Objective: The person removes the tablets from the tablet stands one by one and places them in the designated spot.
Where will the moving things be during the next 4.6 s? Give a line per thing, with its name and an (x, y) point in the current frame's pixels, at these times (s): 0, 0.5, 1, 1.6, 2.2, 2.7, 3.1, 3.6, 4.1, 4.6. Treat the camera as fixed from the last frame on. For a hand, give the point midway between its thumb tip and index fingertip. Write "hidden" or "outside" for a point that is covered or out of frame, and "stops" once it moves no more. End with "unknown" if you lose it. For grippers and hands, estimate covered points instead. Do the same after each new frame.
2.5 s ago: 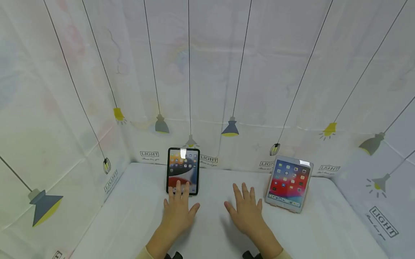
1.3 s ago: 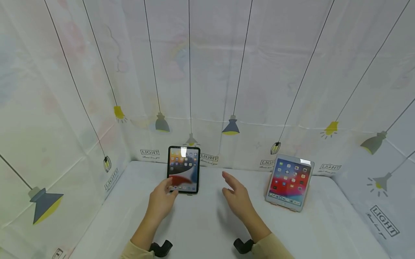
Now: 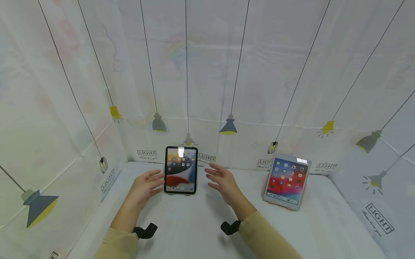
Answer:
left hand: (167, 173) (164, 166) (164, 158) (167, 154) (169, 154) (170, 154) stops
right hand: (214, 168) (213, 164) (210, 160) (208, 156) (207, 154) (204, 155) (200, 156) stops

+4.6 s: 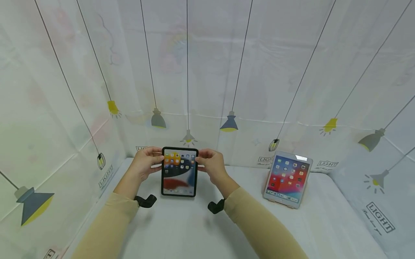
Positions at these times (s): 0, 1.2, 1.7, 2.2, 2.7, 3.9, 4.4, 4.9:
black-framed tablet: (179, 171) (179, 191) (178, 196) (178, 201) (177, 208) (175, 221) (174, 225) (173, 227)
left hand: (171, 153) (172, 169) (171, 174) (171, 179) (171, 185) (171, 196) (170, 200) (169, 202)
right hand: (201, 155) (201, 170) (201, 175) (201, 180) (201, 186) (200, 198) (200, 203) (202, 202)

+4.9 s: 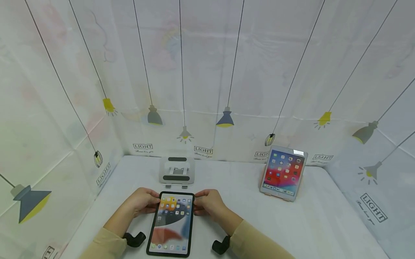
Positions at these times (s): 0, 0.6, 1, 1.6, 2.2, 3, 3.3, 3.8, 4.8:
left hand: (167, 198) (166, 198) (165, 197) (164, 197) (167, 195) (191, 189) (200, 190) (215, 191) (236, 189)
right hand: (200, 198) (201, 199) (202, 199) (202, 200) (206, 201) (227, 197) (239, 196) (263, 198) (294, 201)

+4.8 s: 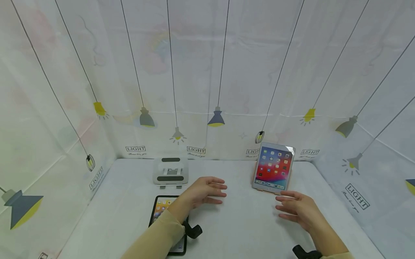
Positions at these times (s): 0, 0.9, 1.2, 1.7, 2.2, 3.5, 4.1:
left hand: (229, 186) (236, 177) (241, 174) (250, 164) (256, 159) (263, 153) (266, 153)
right hand: (284, 195) (298, 186) (299, 183) (299, 173) (300, 167) (300, 157) (297, 158)

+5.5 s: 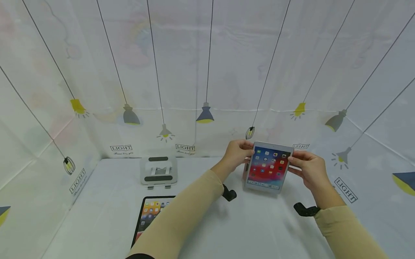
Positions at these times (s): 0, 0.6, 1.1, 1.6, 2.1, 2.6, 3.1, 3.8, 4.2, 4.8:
white-framed tablet: (268, 168) (266, 171) (264, 174) (262, 181) (260, 187) (259, 193) (259, 201) (258, 209) (257, 214) (256, 220)
left hand: (258, 148) (256, 149) (254, 152) (251, 157) (249, 163) (248, 169) (246, 175) (244, 183) (244, 187) (243, 193)
right hand: (291, 153) (289, 154) (287, 157) (284, 161) (281, 166) (279, 172) (278, 178) (276, 186) (276, 189) (274, 195)

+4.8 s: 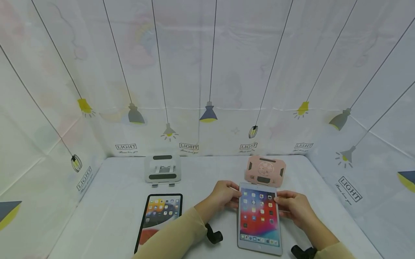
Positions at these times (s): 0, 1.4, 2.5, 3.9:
white-framed tablet: (259, 218) (257, 226) stops
left hand: (246, 191) (244, 198) (241, 200) (238, 199)
right hand: (277, 193) (277, 202) (279, 204) (281, 206)

